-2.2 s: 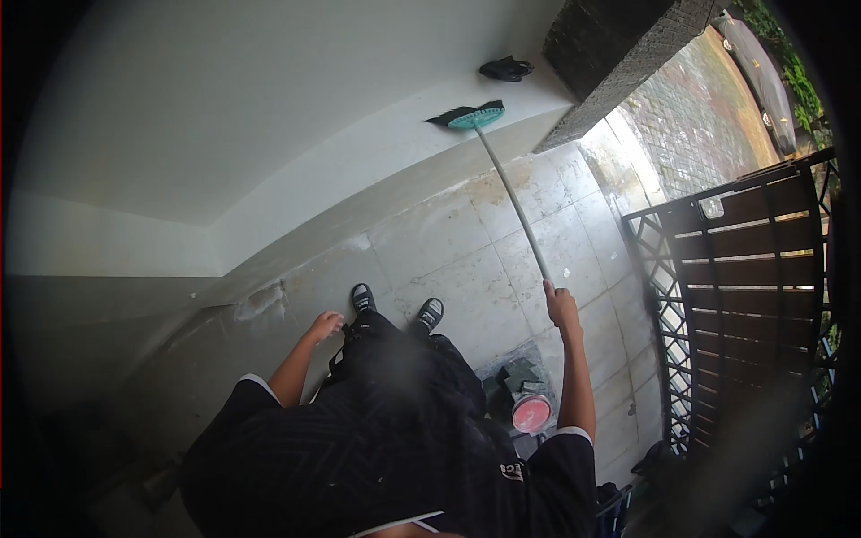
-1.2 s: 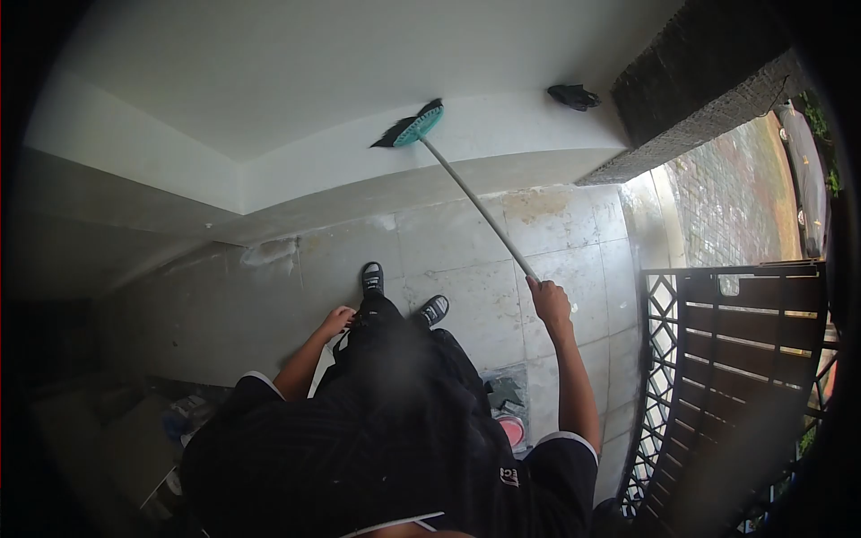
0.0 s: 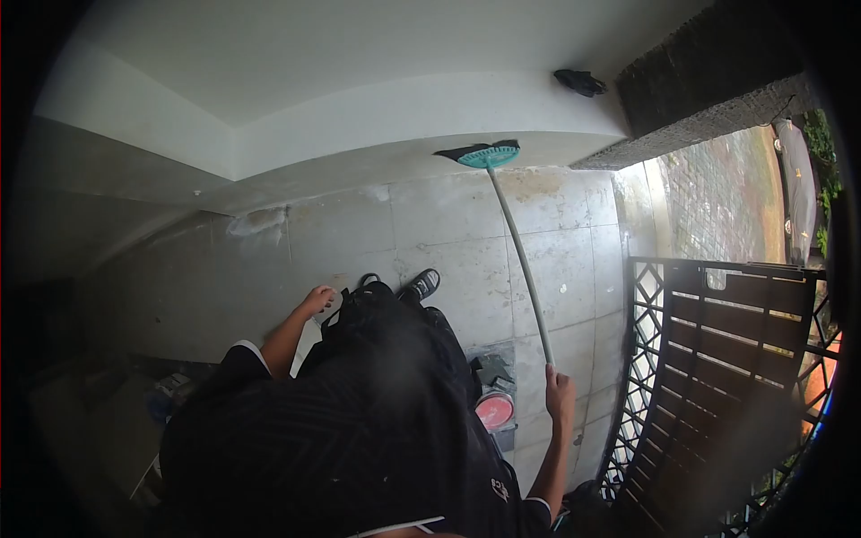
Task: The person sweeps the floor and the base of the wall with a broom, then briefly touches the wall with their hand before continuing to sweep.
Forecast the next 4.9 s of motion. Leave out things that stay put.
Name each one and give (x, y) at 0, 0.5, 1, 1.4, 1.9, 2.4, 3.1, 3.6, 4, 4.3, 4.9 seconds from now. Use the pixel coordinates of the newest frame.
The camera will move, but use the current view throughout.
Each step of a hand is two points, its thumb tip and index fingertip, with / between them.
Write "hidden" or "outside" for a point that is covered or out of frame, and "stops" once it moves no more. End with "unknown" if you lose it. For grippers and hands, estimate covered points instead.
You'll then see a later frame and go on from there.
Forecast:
teal broom with grey handle: (522, 256) (409, 177) (423, 235) (381, 179) (386, 249) (323, 206) (335, 203) (431, 270) (449, 237) (507, 169) (596, 175)
left hand: (334, 289)/(334, 292) (304, 288)/(306, 288) (298, 320)/(300, 317) (296, 291)/(298, 291) (285, 309)/(288, 311) (284, 291)/(287, 293) (289, 297)/(291, 298) (287, 321)/(290, 324) (299, 285)/(301, 286) (326, 269)/(327, 271) (379, 288)/(378, 289)
right hand: (551, 365)/(554, 385) (460, 267)/(473, 289) (459, 346)/(466, 372) (415, 275)/(430, 297) (421, 365)/(435, 385) (370, 288)/(388, 300) (386, 289)/(403, 305) (467, 378)/(478, 392) (477, 348)/(482, 364) (527, 252)/(528, 275) (605, 246)/(601, 264)

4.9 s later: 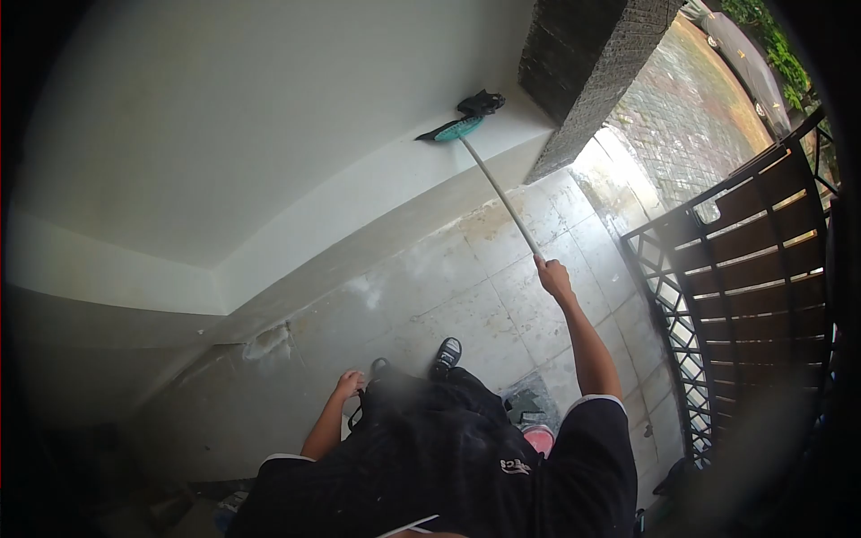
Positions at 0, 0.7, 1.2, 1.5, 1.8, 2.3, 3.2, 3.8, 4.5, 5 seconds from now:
teal broom with grey handle: (500, 195) (527, 192) (569, 247) (582, 218) (574, 204) (552, 202) (401, 332) (254, 384) (184, 384) (159, 402)
left hand: (359, 373)/(361, 374) (380, 350)/(382, 352) (390, 353)/(390, 355) (385, 339)/(386, 341) (381, 357)/(383, 359) (386, 361)/(387, 363) (340, 397)/(345, 398) (297, 467)/(301, 464) (277, 470)/(284, 467) (216, 479)/(223, 477)
right hand: (538, 258)/(548, 276) (570, 254)/(578, 271) (601, 322)/(605, 343) (618, 280)/(626, 300) (610, 269)/(615, 293) (572, 265)/(574, 287) (446, 343)/(459, 342) (276, 379)/(287, 369) (194, 382)/(201, 375) (165, 395)/(169, 390)

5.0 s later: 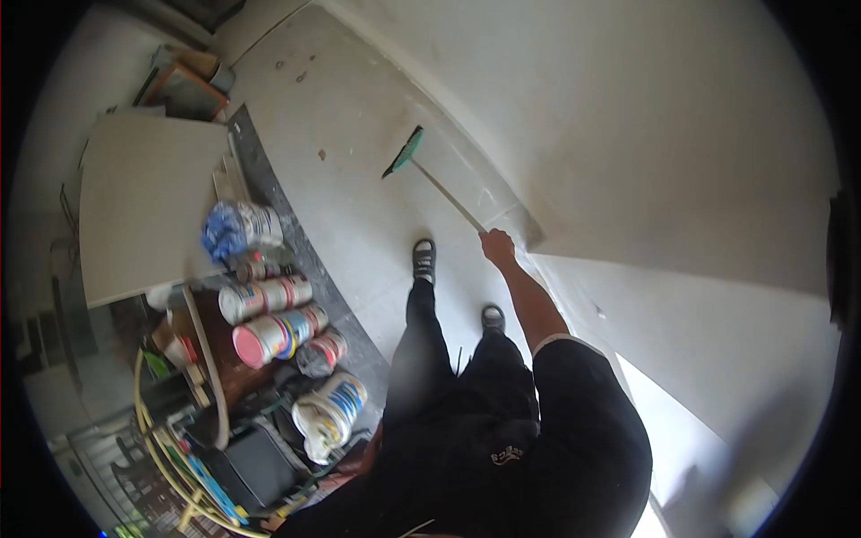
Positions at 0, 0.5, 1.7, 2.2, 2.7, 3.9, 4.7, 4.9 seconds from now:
teal broom with grey handle: (445, 194) (411, 112) (486, 233) (394, 101) (422, 146) (500, 272) (512, 260) (492, 263)
left hand: (385, 416)/(388, 412) (309, 320)/(314, 324) (318, 259)/(326, 262) (306, 293)/(312, 297) (309, 287)/(315, 293) (323, 253)/(329, 257) (354, 177)/(356, 183) (352, 141)/(354, 148)
right hand: (480, 234)/(491, 239) (431, 142)/(442, 151) (495, 299)/(499, 317) (422, 135)/(429, 141) (443, 184)/(454, 198) (487, 324)/(488, 340) (483, 303)/(473, 316) (463, 303)/(447, 315)

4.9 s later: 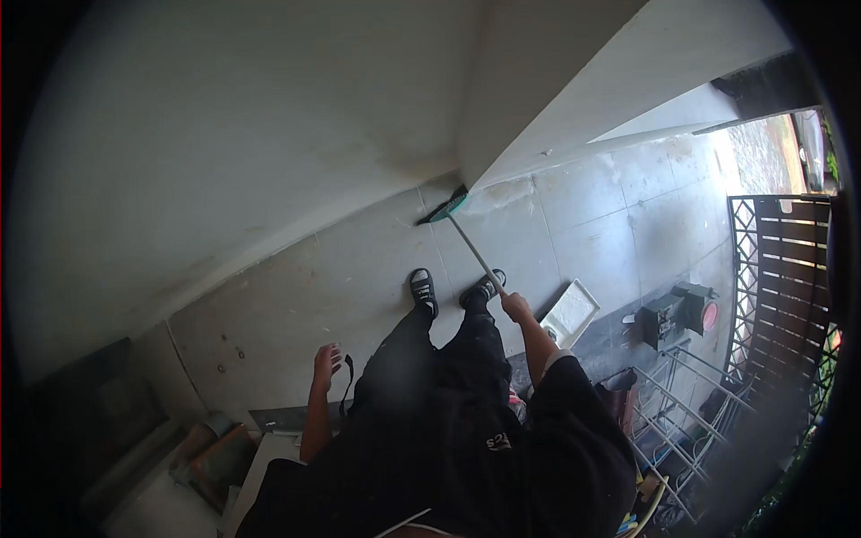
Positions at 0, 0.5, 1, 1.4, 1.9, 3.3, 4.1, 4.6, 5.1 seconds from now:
teal broom with grey handle: (474, 252) (486, 250) (533, 238) (607, 208) (597, 222) (668, 179) (659, 180) (716, 166) (711, 175)
left hand: (331, 348)/(336, 346) (352, 355)/(358, 354) (409, 338)/(411, 337) (509, 329)/(506, 329) (534, 317)/(532, 317) (597, 307)/(591, 308) (614, 265)/(608, 268) (660, 220)/(654, 224) (660, 200)/(655, 205)
right hand: (502, 290)/(508, 304) (524, 275)/(536, 277) (574, 250)/(582, 249) (636, 220)/(640, 219) (627, 235)/(630, 233) (693, 187)/(695, 186) (684, 186)/(685, 187) (729, 180)/(731, 182) (728, 190)/(730, 194)

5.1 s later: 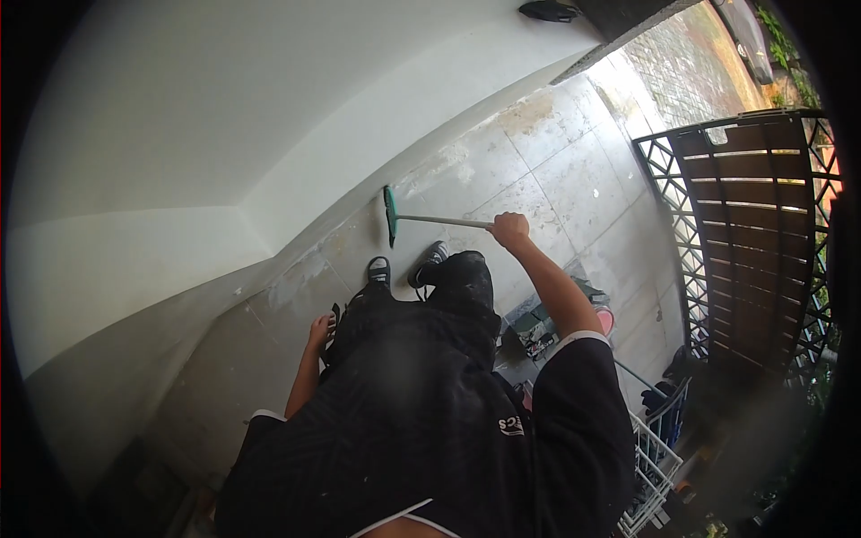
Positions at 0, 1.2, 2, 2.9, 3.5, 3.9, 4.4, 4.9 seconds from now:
teal broom with grey handle: (443, 221) (546, 152) (603, 104) (608, 112) (578, 122) (566, 120) (591, 115) (582, 108)
left hand: (326, 315)/(331, 317) (453, 259)/(453, 263) (542, 205)/(540, 211) (556, 198)/(553, 204) (553, 209)/(552, 214) (540, 234)/(538, 238) (509, 232)/(507, 234) (537, 209)/(536, 213)
right hand: (489, 229)/(504, 228) (584, 155)/(591, 154) (631, 112)/(636, 114) (634, 118)/(637, 119) (605, 126)/(608, 126) (598, 121)/(601, 120) (619, 119)/(622, 121) (610, 109)/(613, 109)

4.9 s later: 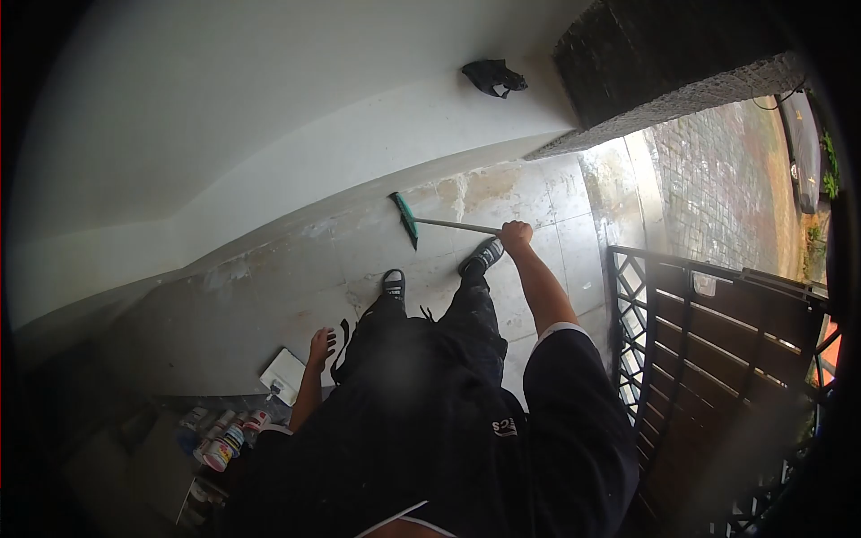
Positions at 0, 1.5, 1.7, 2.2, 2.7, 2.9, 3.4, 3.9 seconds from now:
teal broom with grey handle: (456, 226) (625, 206) (667, 211) (660, 216) (622, 202) (652, 196) (708, 192) (671, 185)
left hand: (327, 330)/(334, 331) (532, 282)/(525, 285) (551, 266)/(545, 273) (541, 268)/(537, 271) (555, 256)/(546, 260) (586, 257)/(574, 259) (631, 222)/(624, 229) (629, 224)/(623, 229)
right hand: (499, 234)/(510, 234) (651, 230)/(655, 234) (681, 234)/(683, 240) (675, 242)/(679, 247) (643, 217)/(644, 218) (670, 212)/(673, 214) (713, 208)/(712, 207) (687, 194)/(689, 194)

